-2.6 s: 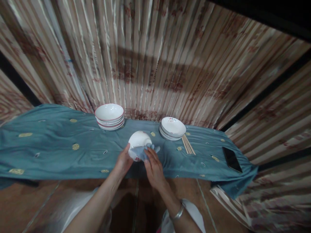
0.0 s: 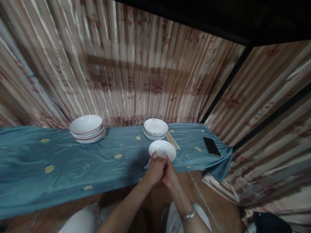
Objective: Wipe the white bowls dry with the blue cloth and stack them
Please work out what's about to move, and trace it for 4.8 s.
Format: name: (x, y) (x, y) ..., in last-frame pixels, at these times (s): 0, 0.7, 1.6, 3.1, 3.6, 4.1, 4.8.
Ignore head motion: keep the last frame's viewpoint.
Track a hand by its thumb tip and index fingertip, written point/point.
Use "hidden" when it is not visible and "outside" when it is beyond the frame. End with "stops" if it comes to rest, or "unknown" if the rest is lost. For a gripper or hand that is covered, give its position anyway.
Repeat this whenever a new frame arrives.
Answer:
white bowl with red flower pattern: (162, 151) (163, 152) (163, 155) (149, 156) stops
white bowl with red rim and flowers: (86, 125) (86, 125) (86, 125) (86, 125) (87, 128) (97, 140) (113, 160)
light blue cloth: (148, 165) (160, 172) (160, 178) (103, 140) (105, 136) (114, 140) (128, 146)
left hand: (164, 164)/(169, 164) (158, 160)/(158, 153) (159, 164)/(160, 159) (87, 153)/(88, 148) (81, 155)/(86, 150) (71, 153)/(83, 148) (104, 167)/(104, 160)
right hand: (164, 155)/(159, 156) (163, 156)/(159, 157) (161, 160)/(156, 162) (98, 128)/(101, 134) (98, 128)/(101, 127) unknown

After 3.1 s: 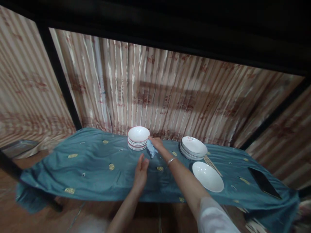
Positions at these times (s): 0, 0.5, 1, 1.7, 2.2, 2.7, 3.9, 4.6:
white bowl with red rim and flowers: (139, 134) (139, 136) (147, 148) (162, 169) (164, 169) stops
light blue cloth: (152, 149) (152, 145) (161, 150) (178, 159) (164, 169) (156, 161) (160, 160) (163, 180)
left hand: (147, 158)/(144, 153) (143, 159)/(142, 155) (137, 156)/(141, 153) (156, 174)/(153, 167) (162, 174)/(156, 164) (160, 172)/(153, 163) (161, 172)/(154, 163) (163, 173)/(155, 163)
right hand: (148, 137)/(150, 143) (147, 137)/(148, 137) unknown

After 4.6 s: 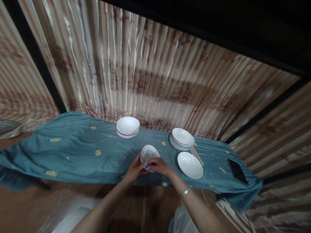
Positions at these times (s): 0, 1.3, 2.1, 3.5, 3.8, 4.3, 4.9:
light blue cloth: (148, 167) (143, 157) (156, 157) (154, 162) (153, 157) (145, 156) (152, 149)
right hand: (150, 168)/(148, 169) (143, 159)/(140, 156) (156, 162)/(151, 159) (153, 165)/(149, 167) (152, 160)/(147, 156) (146, 159)/(142, 157) (151, 152)/(148, 147)

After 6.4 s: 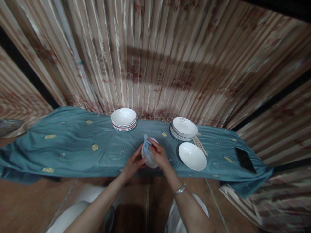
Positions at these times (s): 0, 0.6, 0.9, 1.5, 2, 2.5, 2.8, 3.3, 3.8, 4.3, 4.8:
light blue cloth: (146, 146) (157, 149) (150, 162) (154, 147) (151, 159) (147, 159) (145, 149) (153, 140) (159, 153) (167, 165) (157, 156)
left hand: (147, 158)/(143, 144) (147, 158)/(142, 145) (146, 155)/(143, 145) (146, 157)/(142, 146) (145, 156)/(142, 146) (146, 159)/(144, 146) (149, 164)/(143, 146) (150, 167)/(144, 146) (151, 167)/(141, 147) (151, 164)/(142, 147) (146, 156)/(145, 148)
right hand: (148, 146)/(146, 139) (157, 154)/(151, 149) (151, 160)/(146, 160) (153, 153)/(147, 148) (151, 164)/(148, 165) (146, 157)/(144, 154) (146, 152)/(143, 146) (154, 141)/(153, 137) (158, 154)/(161, 154) (155, 167)/(154, 170) (145, 162)/(146, 157)

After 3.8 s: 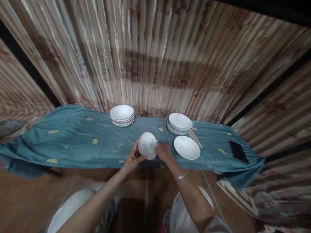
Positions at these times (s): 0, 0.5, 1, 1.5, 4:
light blue cloth: (155, 146) (162, 155) (152, 147) hidden (154, 142)
left hand: (147, 156)/(138, 140) (146, 153)/(139, 139) (141, 146)/(141, 140) (136, 142)/(137, 141) (137, 140)/(142, 141)
right hand: (154, 147)/(157, 147) (150, 157)/(150, 161) (141, 153)/(142, 149) (160, 136)/(156, 136) (153, 136)/(151, 134)

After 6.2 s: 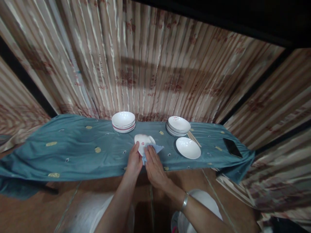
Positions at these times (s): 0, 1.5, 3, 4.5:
white bowl with red rim and flowers: (144, 146) (150, 145) (149, 147) (154, 149)
light blue cloth: (152, 152) (158, 157) (159, 148) (159, 146)
left hand: (140, 140)/(142, 140) (142, 138)/(145, 137) (143, 139)/(146, 139) (154, 145)/(154, 144)
right hand: (147, 163)/(145, 149) (157, 155)/(154, 154) (159, 158)/(155, 144) (158, 154)/(154, 143)

